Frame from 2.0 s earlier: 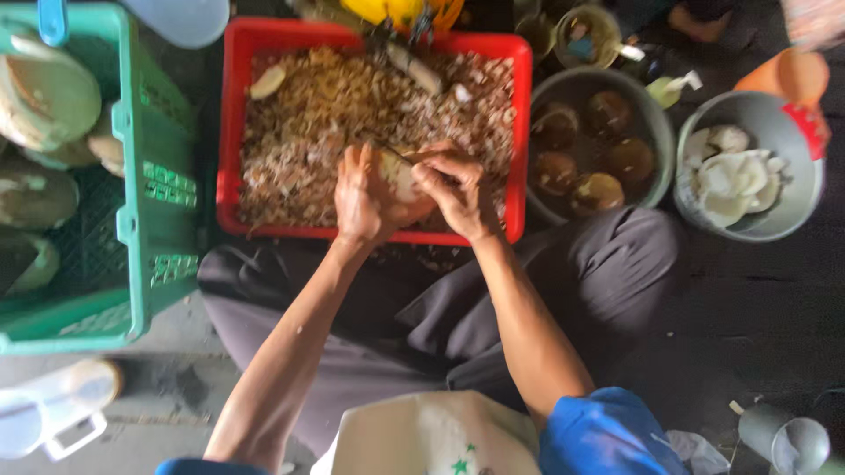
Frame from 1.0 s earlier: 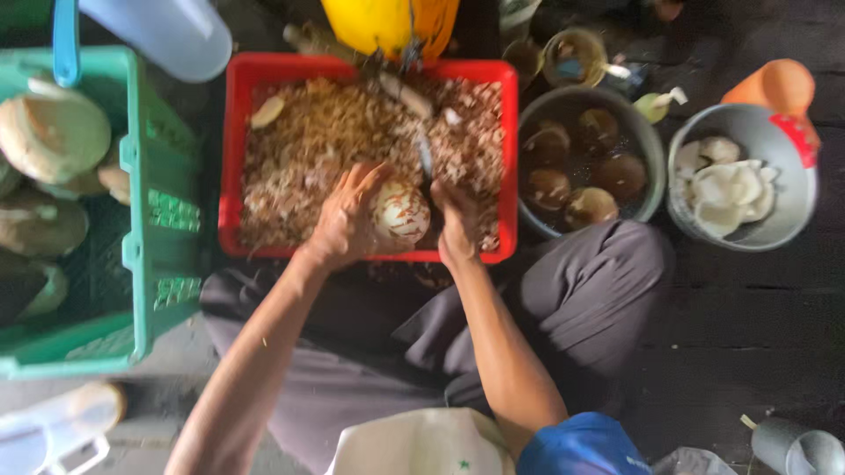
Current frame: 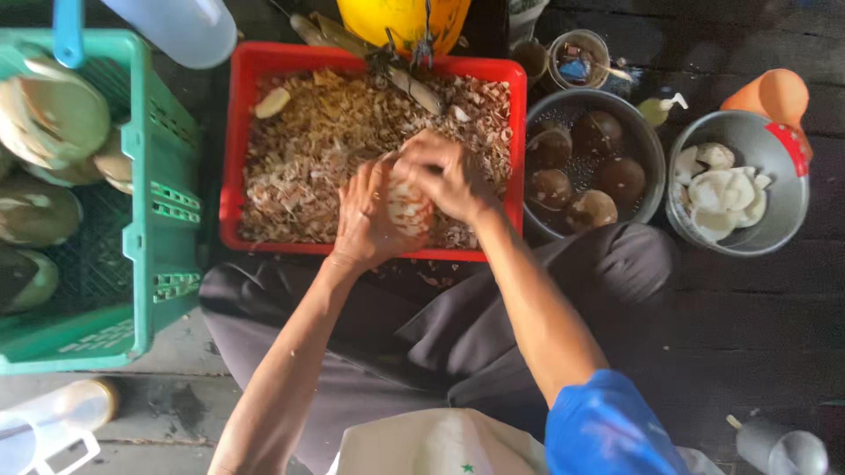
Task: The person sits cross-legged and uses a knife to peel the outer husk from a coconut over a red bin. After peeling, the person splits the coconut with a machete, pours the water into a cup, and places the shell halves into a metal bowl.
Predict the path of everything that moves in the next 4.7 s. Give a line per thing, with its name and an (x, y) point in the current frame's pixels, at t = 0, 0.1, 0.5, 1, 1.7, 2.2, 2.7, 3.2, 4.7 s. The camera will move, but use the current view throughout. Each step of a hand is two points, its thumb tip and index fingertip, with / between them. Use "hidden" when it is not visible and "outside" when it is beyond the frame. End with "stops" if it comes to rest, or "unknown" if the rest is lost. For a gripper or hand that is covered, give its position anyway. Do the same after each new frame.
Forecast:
partly peeled coconut: (407, 211) (410, 213) (401, 201) (393, 198) (397, 203) (401, 199) (402, 194) (405, 194) (397, 195)
small peeling knife: hidden hidden hidden (408, 156) (384, 162) (399, 161) (420, 156) hidden (441, 155)
left hand: (424, 238)/(395, 156) (425, 230)/(393, 152) (421, 234)/(389, 157) (409, 248)/(381, 156) (418, 218)/(387, 162) (417, 218)/(380, 159) (423, 223)/(376, 156) (426, 245)/(382, 152) (427, 223)/(347, 143)
right hand: (395, 171)/(396, 175) (402, 162)/(403, 171) (410, 173)/(405, 171) (422, 174)/(418, 167) (417, 186)/(412, 174) (414, 179)/(406, 172) (430, 180)/(427, 176) (429, 180)/(425, 168) (450, 167)/(445, 160)

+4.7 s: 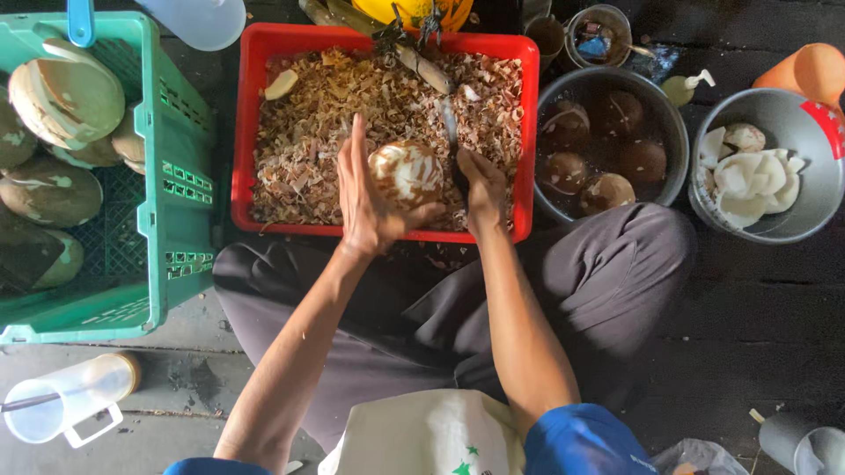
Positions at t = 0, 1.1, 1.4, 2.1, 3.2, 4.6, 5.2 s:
partly peeled coconut: (405, 177) (406, 177) (405, 169) (398, 155) (410, 180) (418, 179) (421, 184)
small peeling knife: (452, 137) (429, 136) (430, 135) (372, 162) (416, 145) (403, 140) hidden
left hand: (436, 206)/(355, 124) (428, 189)/(384, 128) (426, 190)/(383, 135) (431, 197)/(379, 136) (432, 197)/(388, 139) (442, 196)/(397, 166) (441, 210)/(405, 149)
right hand: (461, 150)/(456, 143) (440, 148)/(437, 142) (434, 156)/(428, 151) (399, 171)/(399, 160) (434, 153)/(435, 147) (420, 155)/(418, 149) (423, 160)/(422, 160)

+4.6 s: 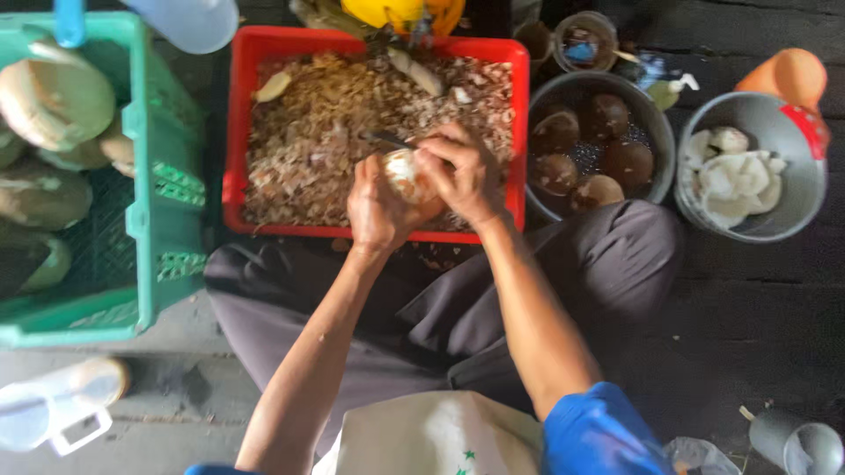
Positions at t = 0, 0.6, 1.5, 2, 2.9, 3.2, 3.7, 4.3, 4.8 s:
small peeling knife: (395, 141) hidden hidden (431, 148) (421, 141) stops
left hand: (434, 197)/(389, 167) (433, 211)/(396, 151) (431, 204)/(394, 159) (435, 206)/(355, 129) (428, 191)/(381, 139) (428, 193)/(375, 130) (423, 197)/(375, 134) (419, 209)/(387, 138) (418, 202)/(382, 141)
right hand: (411, 156)/(409, 150) (415, 162)/(413, 162) (446, 164)/(443, 179) (446, 159)/(431, 166) (415, 149)/(415, 144) (426, 155)/(429, 144) (434, 162)/(432, 148) (425, 157)/(421, 150) (436, 159)/(433, 150)

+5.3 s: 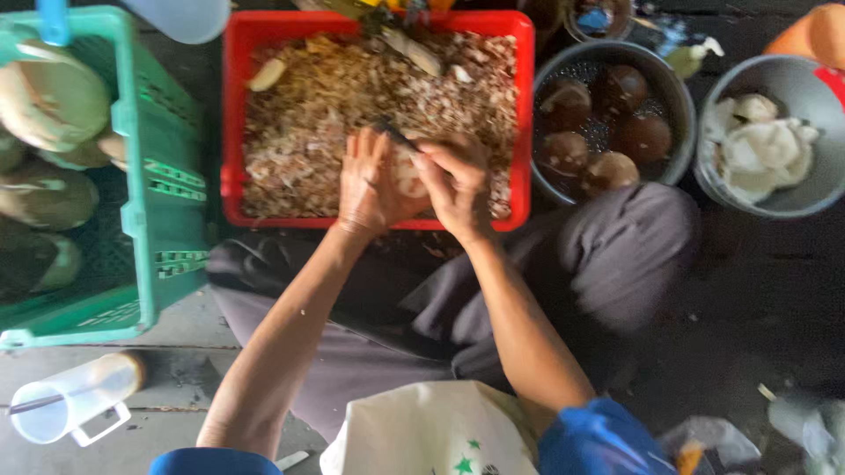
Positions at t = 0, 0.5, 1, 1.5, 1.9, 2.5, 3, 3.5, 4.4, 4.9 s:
partly peeled coconut: (408, 173) (417, 161) (413, 162) (405, 153) (412, 158) (417, 165) (411, 159) (415, 159) (411, 155) (406, 154)
small peeling knife: (401, 139) (419, 122) (412, 127) (446, 114) (433, 112) (406, 127) (411, 125) (413, 126) (418, 114) (418, 116)
left hand: (432, 184)/(405, 128) (434, 183)/(394, 122) (434, 181)/(392, 123) (432, 174)/(385, 126) (431, 192)/(395, 111) (442, 176)/(407, 125) (436, 165)/(386, 108) (438, 163)/(392, 107) (429, 177)/(390, 112) (428, 178)/(388, 121)
right hand: (429, 156)/(431, 146) (433, 138)/(431, 138) (426, 143)/(426, 146) (455, 134)/(441, 143) (447, 143)/(442, 132) (431, 136)/(432, 145) (433, 142)/(436, 141) (435, 147)/(436, 133) (438, 135)/(425, 135) (430, 141)/(425, 155)

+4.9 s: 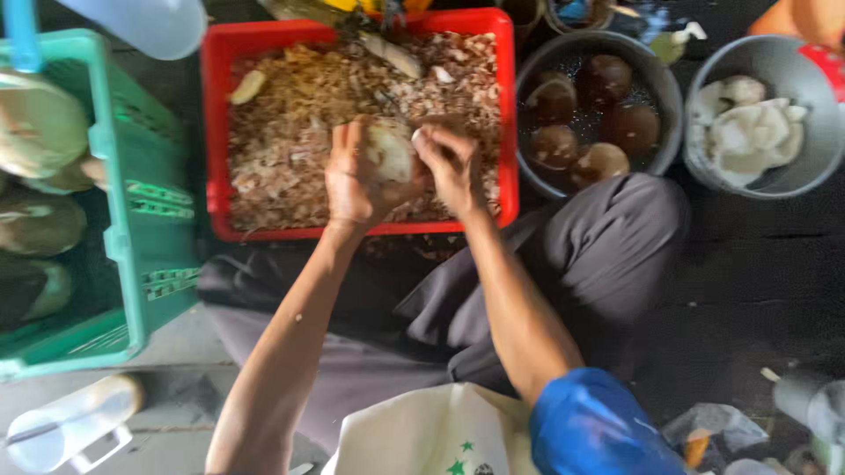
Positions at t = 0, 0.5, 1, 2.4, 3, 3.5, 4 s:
small peeling knife: (400, 116) (415, 113) (389, 116) hidden (432, 108) (416, 116) (412, 118)
left hand: (415, 177)/(371, 122) (422, 197)/(376, 109) (422, 173)/(379, 115) (416, 182)/(389, 134) (427, 175)/(363, 129) (400, 153)/(361, 134) (408, 183)/(369, 111)
right hand: (414, 140)/(410, 154) (427, 134)/(414, 131) (414, 134)/(414, 125) (412, 147)/(410, 149) (445, 127)/(436, 119) (430, 134)/(419, 133) (426, 133)/(416, 130)

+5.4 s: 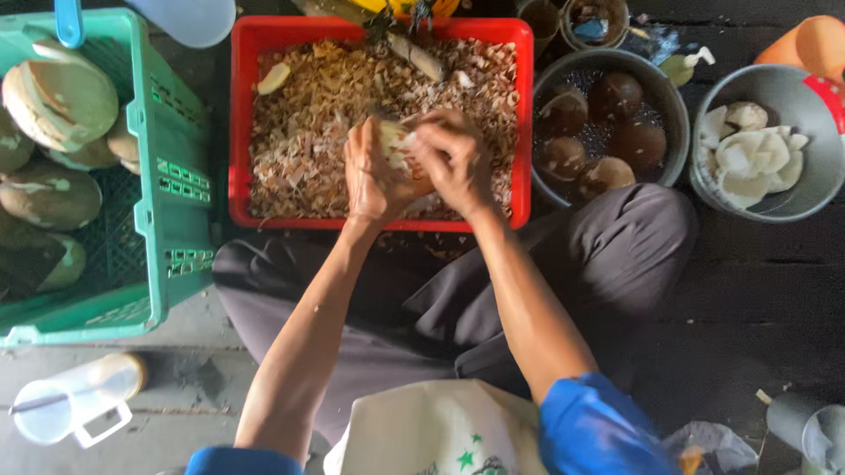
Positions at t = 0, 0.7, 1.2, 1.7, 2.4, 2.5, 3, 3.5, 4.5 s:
partly peeled coconut: (399, 156) (400, 160) (403, 164) (403, 164) (420, 160) (419, 156) stops
small peeling knife: (391, 116) (405, 133) (410, 126) (398, 137) (430, 114) (431, 114) (437, 114) (442, 115) (430, 109)
left hand: (430, 171)/(373, 114) (433, 168)/(379, 105) (424, 187)/(402, 118) (431, 189)/(397, 142) (439, 185)/(406, 125) (441, 183)/(402, 123) (444, 182)/(397, 136) (438, 179)/(405, 118) (440, 184)/(405, 130)
right hand: (422, 134)/(422, 133) (425, 148)/(427, 159) (433, 137)/(430, 132) (424, 155)/(418, 147) (427, 124)/(428, 116) (424, 135)/(420, 133) (437, 141)/(435, 143) (449, 144)/(442, 130) (446, 133)/(440, 119)

